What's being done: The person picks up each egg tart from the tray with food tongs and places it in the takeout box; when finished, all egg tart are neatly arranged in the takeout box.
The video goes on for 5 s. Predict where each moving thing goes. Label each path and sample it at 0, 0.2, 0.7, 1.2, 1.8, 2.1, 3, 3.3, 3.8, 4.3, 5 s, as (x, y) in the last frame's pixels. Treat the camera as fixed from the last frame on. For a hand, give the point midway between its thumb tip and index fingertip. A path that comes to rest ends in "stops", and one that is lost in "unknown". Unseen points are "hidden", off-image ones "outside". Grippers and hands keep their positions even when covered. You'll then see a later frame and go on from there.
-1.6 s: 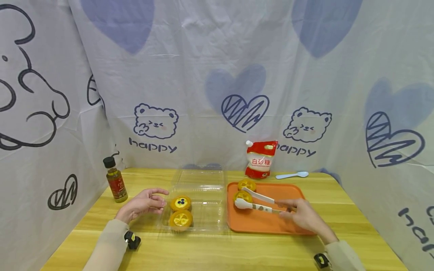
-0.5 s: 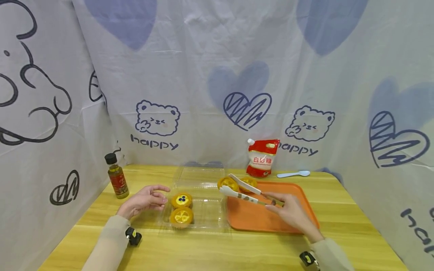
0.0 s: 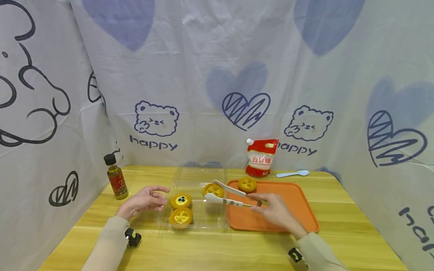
white-tipped food tongs: (239, 198) (234, 198) (228, 201) (226, 201) (227, 200) (229, 199) (236, 193) (245, 191) (258, 189) (265, 188) (267, 190)
egg tart with yellow fruit: (213, 193) (209, 194) (204, 199) (202, 200) stops
right hand: (246, 199) (241, 199) (235, 200) (231, 199) (233, 197) (233, 197) (242, 194) (250, 192) (262, 189) (269, 188) (270, 190)

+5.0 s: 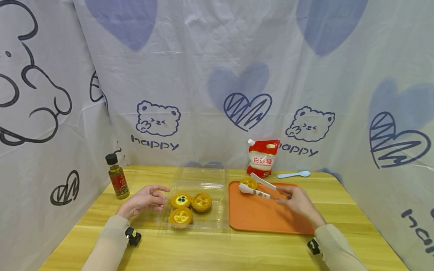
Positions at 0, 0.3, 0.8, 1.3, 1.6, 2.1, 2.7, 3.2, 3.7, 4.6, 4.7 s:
white-tipped food tongs: (269, 190) (268, 191) (268, 191) (268, 190) (267, 190) (264, 189) (259, 189) (254, 191) (244, 198) (235, 204) (234, 204)
egg tart with yellow fruit: (249, 185) (249, 185) (249, 185) (248, 184) (247, 183) (243, 182) (237, 182) (231, 184) (219, 198) (212, 212) (211, 215)
right hand: (271, 190) (270, 190) (271, 191) (271, 191) (271, 190) (269, 190) (264, 190) (260, 192) (252, 196) (242, 196) (242, 195)

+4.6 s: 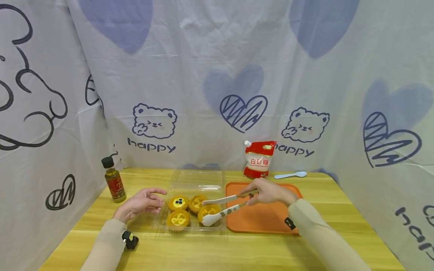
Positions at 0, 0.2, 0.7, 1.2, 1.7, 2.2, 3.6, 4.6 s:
white-tipped food tongs: (232, 205) (232, 205) (231, 204) (234, 202) (238, 202) (242, 200) (268, 204) (288, 201)
right hand: (239, 197) (239, 196) (238, 196) (241, 195) (245, 197) (250, 198) (276, 206) (293, 206)

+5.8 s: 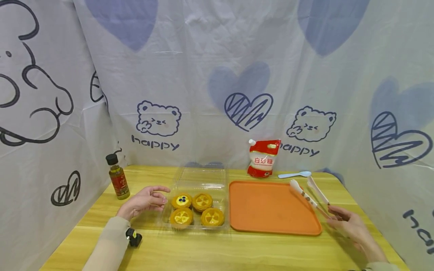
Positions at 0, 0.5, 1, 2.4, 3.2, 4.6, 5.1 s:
white-tipped food tongs: (319, 203) (330, 205) stops
left hand: (170, 193) (170, 193) (169, 193) (170, 192) (173, 184) (178, 176) (177, 174)
right hand: (318, 209) (325, 209) (324, 210) (329, 208) (273, 195) (227, 182) (227, 179)

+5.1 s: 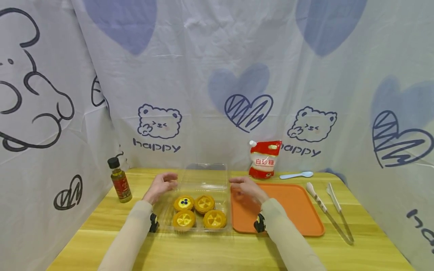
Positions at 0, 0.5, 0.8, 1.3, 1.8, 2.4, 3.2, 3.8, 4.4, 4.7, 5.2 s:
left hand: (178, 176) (175, 171) (175, 170) (174, 172) (172, 175) (170, 182) (168, 198) (167, 202) stops
right hand: (228, 181) (230, 174) (229, 174) (227, 175) (228, 176) (226, 182) (226, 200) (225, 203) stops

